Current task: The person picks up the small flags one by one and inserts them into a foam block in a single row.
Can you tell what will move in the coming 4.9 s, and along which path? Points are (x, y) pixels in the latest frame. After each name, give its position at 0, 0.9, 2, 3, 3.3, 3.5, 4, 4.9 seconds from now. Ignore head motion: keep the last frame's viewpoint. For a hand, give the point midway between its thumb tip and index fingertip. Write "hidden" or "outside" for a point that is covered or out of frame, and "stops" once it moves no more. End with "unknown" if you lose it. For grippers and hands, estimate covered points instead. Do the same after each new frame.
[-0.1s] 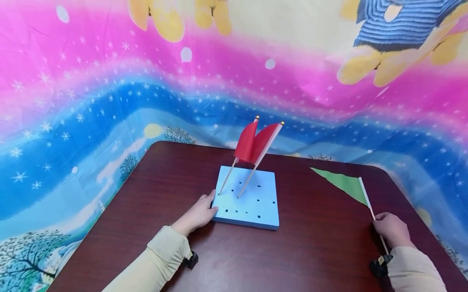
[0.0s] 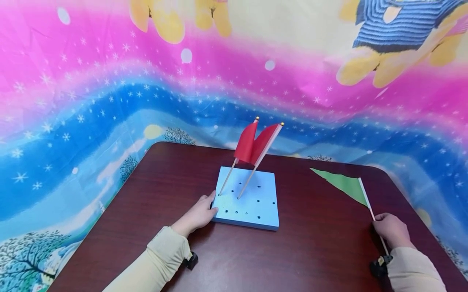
green triangular flag on a wooden stick: hidden (362, 184) (350, 161) (327, 153) (320, 151) (317, 148) (307, 146) (297, 146)

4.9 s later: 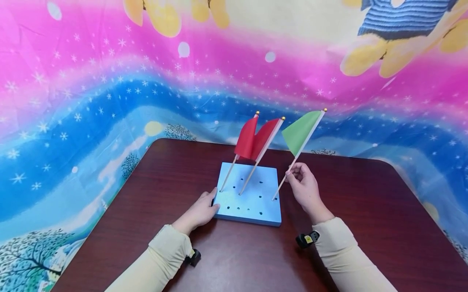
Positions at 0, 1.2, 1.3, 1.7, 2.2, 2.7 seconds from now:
green triangular flag on a wooden stick: (299, 141) (289, 140) (288, 140) (283, 142) (278, 144) (274, 146)
right hand: (291, 171) (279, 169) (279, 169) (276, 171) (273, 173) (269, 175)

